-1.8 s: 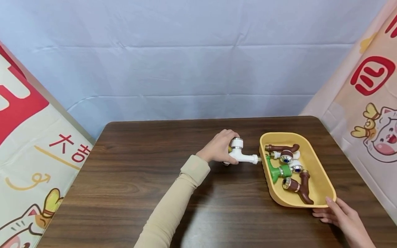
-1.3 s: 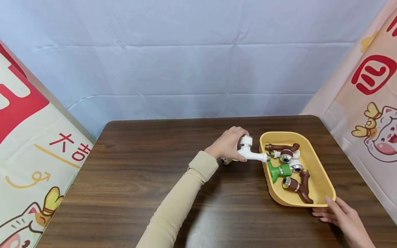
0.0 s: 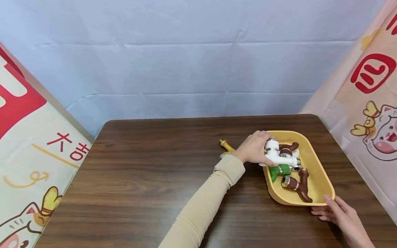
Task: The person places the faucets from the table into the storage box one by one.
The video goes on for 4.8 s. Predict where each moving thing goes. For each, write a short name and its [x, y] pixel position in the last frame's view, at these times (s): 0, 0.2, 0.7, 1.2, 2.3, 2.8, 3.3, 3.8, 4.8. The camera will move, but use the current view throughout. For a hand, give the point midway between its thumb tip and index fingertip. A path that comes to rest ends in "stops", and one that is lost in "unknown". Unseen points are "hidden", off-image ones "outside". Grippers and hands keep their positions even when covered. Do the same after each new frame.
left hand: [279, 152] [281, 152] [283, 151] [278, 148] [274, 153] [268, 154] [256, 153] [245, 151] [235, 156]

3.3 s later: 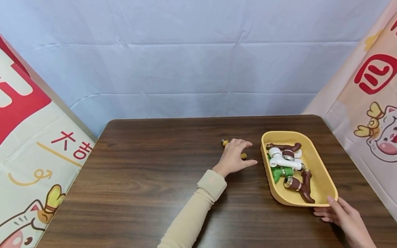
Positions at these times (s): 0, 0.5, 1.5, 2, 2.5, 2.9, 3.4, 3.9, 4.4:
yellow faucet: [233, 151] [233, 151] [234, 151] [234, 150] [234, 146] [235, 144] [239, 142] [242, 141] [245, 141]
left hand: [259, 153] [247, 151] [237, 156] [236, 156] [237, 154] [239, 150] [243, 148] [246, 146] [249, 145]

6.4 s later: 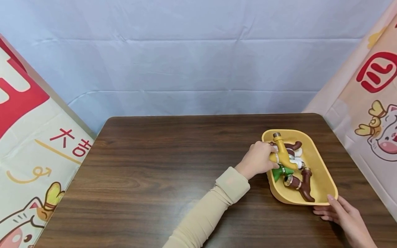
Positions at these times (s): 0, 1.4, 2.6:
yellow faucet: [282, 155] [297, 177] [293, 187]
left hand: [284, 159] [295, 182] [279, 162]
right hand: [329, 195] [328, 195] [345, 186]

